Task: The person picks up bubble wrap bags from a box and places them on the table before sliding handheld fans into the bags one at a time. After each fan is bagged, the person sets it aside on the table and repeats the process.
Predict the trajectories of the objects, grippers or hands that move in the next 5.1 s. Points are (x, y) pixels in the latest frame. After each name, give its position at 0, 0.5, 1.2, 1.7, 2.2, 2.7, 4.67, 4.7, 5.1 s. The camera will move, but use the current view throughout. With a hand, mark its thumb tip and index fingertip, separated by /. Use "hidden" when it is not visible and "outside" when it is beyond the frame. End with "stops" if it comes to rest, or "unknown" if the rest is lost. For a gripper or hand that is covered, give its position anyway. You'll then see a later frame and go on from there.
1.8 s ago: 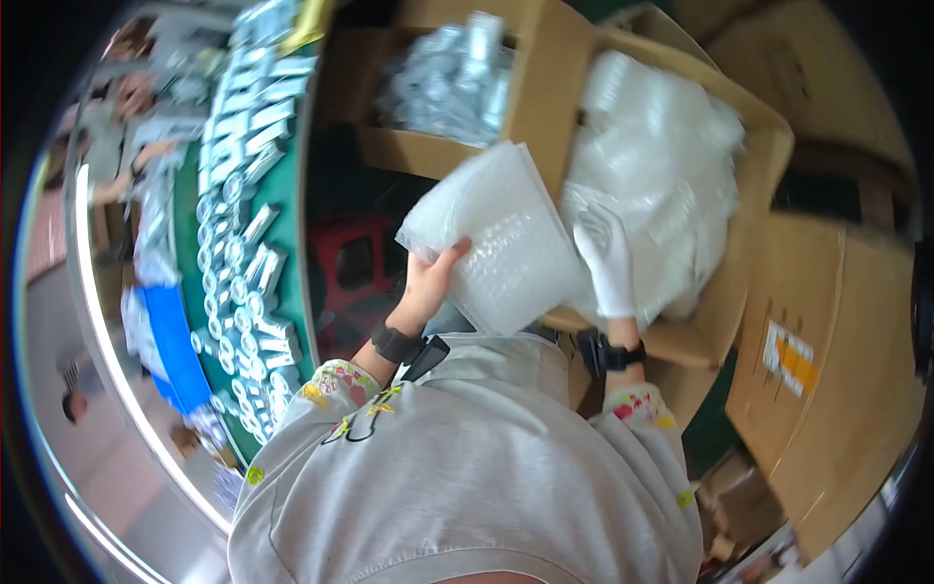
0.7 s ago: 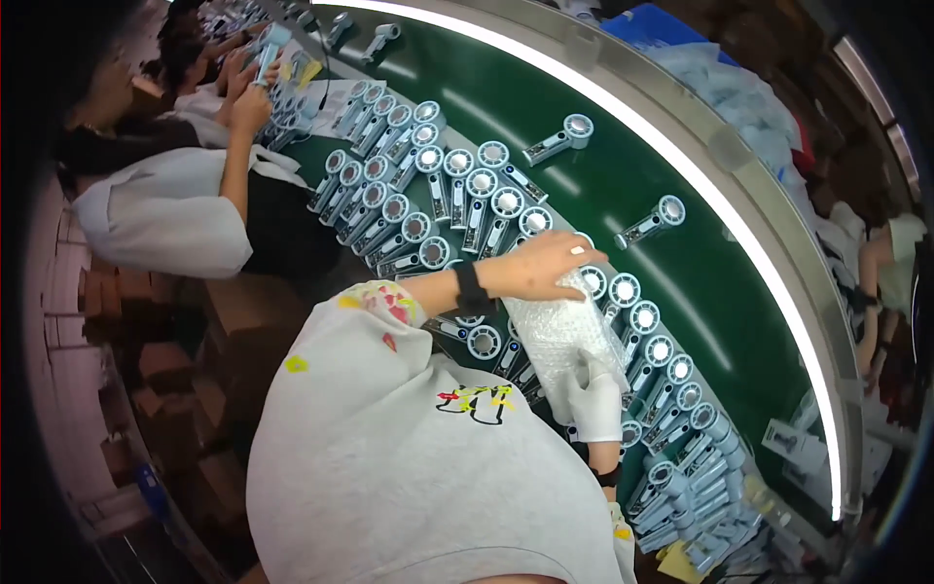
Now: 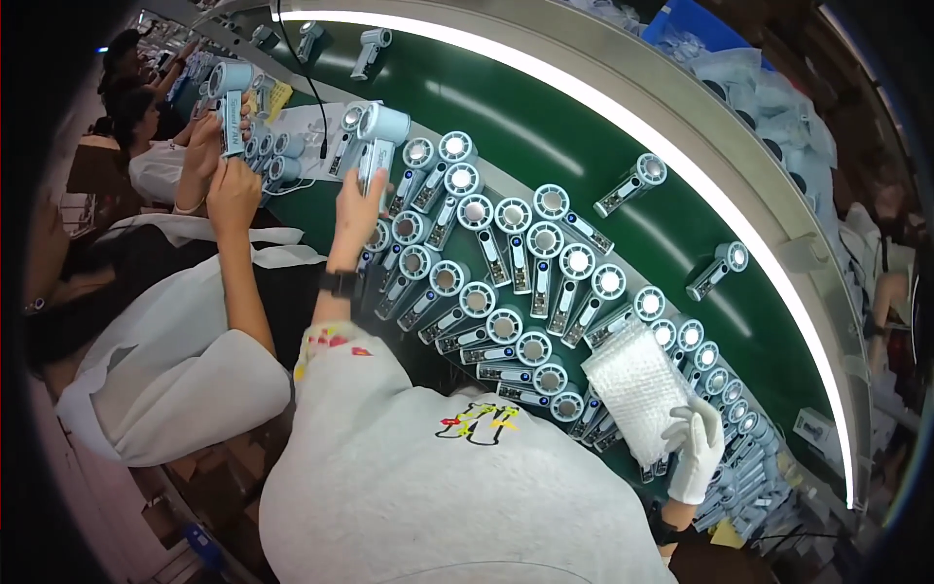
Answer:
light blue handheld fan: (376, 143) (705, 413) (653, 402) (714, 282) (775, 374) stops
bubble wrap bag: hidden (647, 403) (655, 404) (708, 282) (775, 374) stops
light blue handheld fan: (630, 184) (630, 184) (630, 184) (630, 184) (698, 292) (749, 429) (743, 298) stops
bubble wrap bag: hidden hidden hidden (652, 394) (652, 394) (621, 371) (740, 297) stops
light blue handheld fan: hidden hidden hidden hidden hidden (738, 319) (705, 323) (726, 334) (711, 404)
bubble wrap bag: hidden hidden hidden hidden hidden hidden (664, 403) (664, 403) (615, 363)
left hand: (383, 171)/(379, 180) (652, 436)/(673, 412) (659, 423)/(662, 418) (669, 185)/(665, 184) (658, 269)/(657, 265) (645, 420)/(641, 408) (707, 351)/(708, 331) (715, 373)/(719, 345) (641, 405)/(643, 391)
right hand: (695, 411)/(687, 400) (731, 433)/(718, 418) (649, 422)/(660, 407) (744, 339)/(720, 336) (750, 359)/(758, 340) (727, 461)/(743, 440) (724, 352)/(724, 329) (721, 356)/(721, 330) (723, 433)/(712, 418)

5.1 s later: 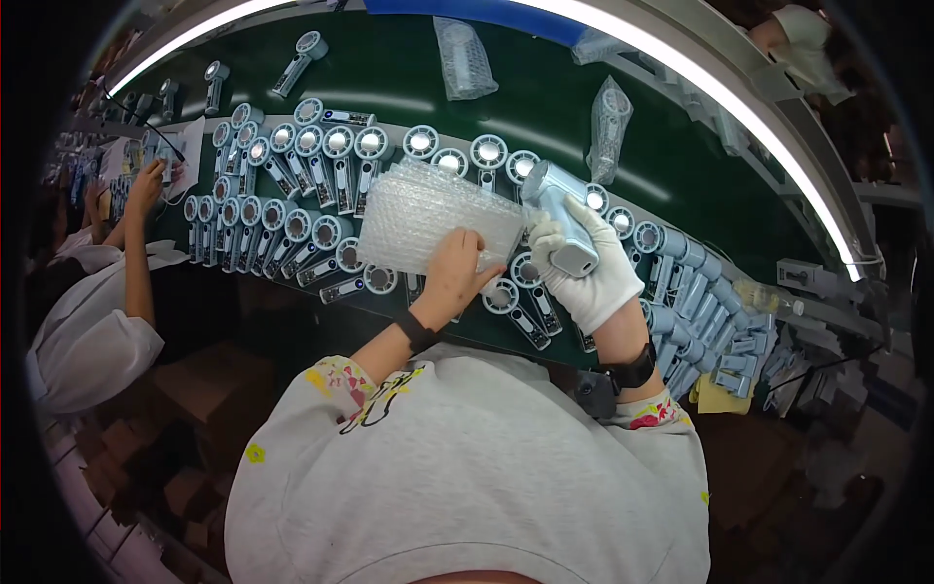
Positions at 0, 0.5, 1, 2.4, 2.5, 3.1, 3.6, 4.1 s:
light blue handheld fan: (559, 216) (502, 228) (501, 211) (507, 84) stops
bubble wrap bag: (438, 223) (428, 230) (441, 196) (507, 84) stops
light blue handheld fan: hidden hidden hidden (232, 181) (297, 151) (575, 242) (481, 245) (460, 171)
bubble wrap bag: hidden hidden hidden (404, 218) (404, 218) (443, 223) (427, 235) (453, 179)
left hand: (488, 258)/(482, 241) (458, 229)/(458, 230) (463, 219)/(464, 213) (220, 193)/(262, 180) (268, 173)/(327, 162) (493, 243)/(484, 231) (444, 219)/(447, 217) (436, 139)/(436, 137)
right hand: (556, 222)/(539, 215) (508, 271)/(522, 248) (555, 197)/(500, 255) (386, 156)/(389, 141) (362, 182)/(369, 163) (571, 284)/(546, 245) (508, 273)/(512, 256) (517, 178)/(490, 210)

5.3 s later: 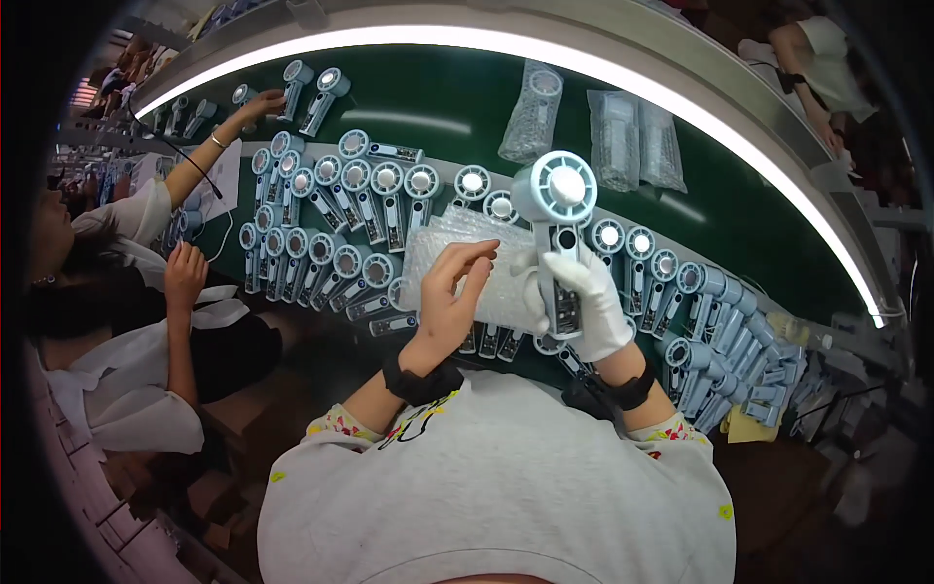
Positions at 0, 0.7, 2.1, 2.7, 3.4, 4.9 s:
light blue handheld fan: (559, 234) (533, 258) (489, 175) (553, 85) (578, 83) (578, 83)
bubble wrap bag: (474, 273) (462, 271) (462, 171) (551, 84) (578, 83) (578, 83)
left hand: (507, 275)/(501, 243) (488, 265)/(494, 265) (447, 124)/(455, 125) (152, 408)/(207, 409) outside outside
right hand: (560, 265)/(521, 234) (544, 307)/(542, 285) (515, 165)/(481, 187) (527, 102)/(539, 91) (668, 467)/(676, 446) outside/(461, 577)

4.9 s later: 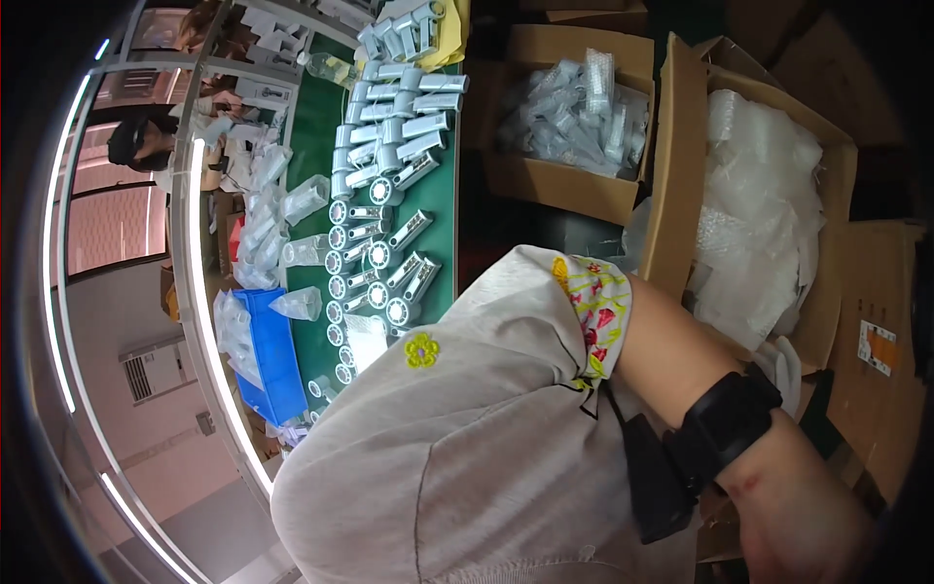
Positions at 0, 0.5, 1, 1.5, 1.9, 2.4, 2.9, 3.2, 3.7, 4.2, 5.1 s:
second stack of bubble wrap bags: hidden hidden hidden (759, 155) (771, 145) (712, 133) (729, 93) (745, 35) (778, 213) (762, 222) (770, 273)
left hand: (820, 530)/(837, 518) (862, 476)/(865, 474) (878, 408)/(874, 435) (755, 143)/(778, 156) (779, 140)/(786, 137) (719, 123)/(723, 105) (736, 83)/(736, 77) (734, 16)/(740, 5) (776, 182)/(789, 201) (782, 218)/(795, 223) (790, 257)/(794, 253)
right hand: (781, 358)/(775, 341) (749, 330)/(749, 326) (730, 321)/(739, 320) (698, 311)/(700, 315) (711, 302)/(713, 309) (765, 247)/(777, 253) (773, 347)/(769, 347) (792, 329)/(789, 332) (802, 255)/(796, 260) (761, 360)/(753, 356) (751, 269)/(780, 282)

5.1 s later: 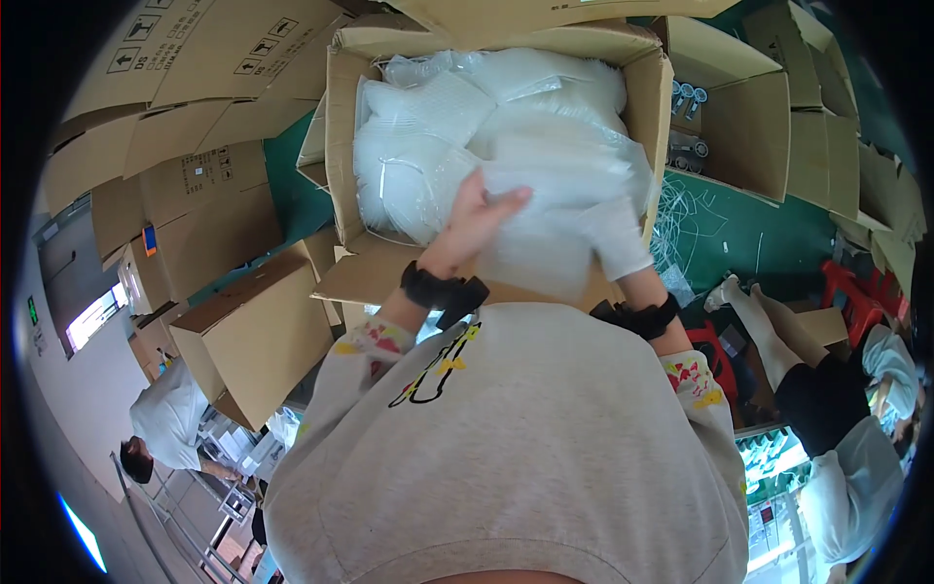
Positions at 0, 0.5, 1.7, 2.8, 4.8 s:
second stack of bubble wrap bags: (555, 204) (645, 219) (526, 462) (627, 509) (633, 508)
left hand: (530, 197)/(520, 162) (464, 207)/(432, 181) (613, 484)/(587, 492) (664, 516)/(681, 502) (618, 566)/(618, 570)
right hand: (555, 220)/(562, 171) (652, 231)/(648, 224) (538, 451)/(521, 432) (606, 518)/(611, 514) (611, 548)/(607, 540)

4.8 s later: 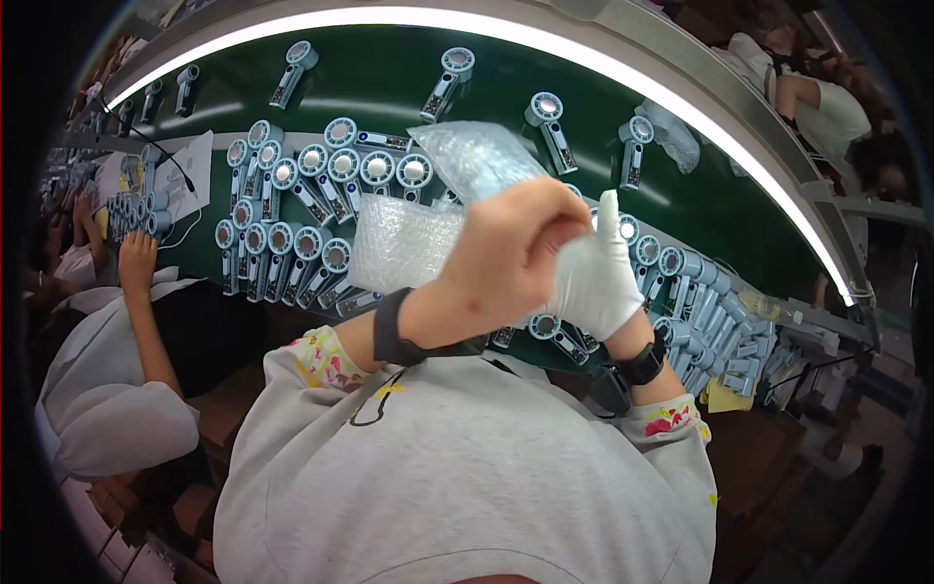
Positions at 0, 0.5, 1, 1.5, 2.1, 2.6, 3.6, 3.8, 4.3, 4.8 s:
light blue handheld fan: (496, 175) (655, 169) stops
bubble wrap bag: (489, 168) (655, 169) stops
light blue handheld fan: (633, 149) (659, 187) (674, 214) (604, 251) (468, 246) (521, 205) (614, 139) stops
bubble wrap bag: hidden (469, 266) (467, 257) (457, 257) (417, 227) (501, 172) (614, 139) stops
light blue handheld fan: (552, 130) (552, 130) (552, 130) (552, 130) (552, 130) (552, 130) (664, 174) (681, 209) (573, 275) (458, 270)
bubble wrap bag: hidden hidden hidden hidden hidden (449, 252) (449, 252) (462, 258) (446, 260) (405, 252)
left hand: (547, 228)/(550, 223) (475, 288)/(456, 260) (468, 270)/(464, 262) (468, 251)/(463, 248) (484, 252)/(480, 247) (589, 273)/(597, 264) (488, 292)/(478, 273) (478, 270)/(471, 265) (466, 246)/(465, 251) (486, 268)/(483, 267)
right hand: (549, 275)/(549, 235) (627, 165)/(625, 160) (668, 241)/(646, 224) (625, 288)/(635, 257) (496, 294)/(498, 291) (564, 211)/(544, 212) (644, 188)/(636, 189) (659, 221)/(648, 210) (548, 292)/(558, 268) (483, 293)/(490, 285)

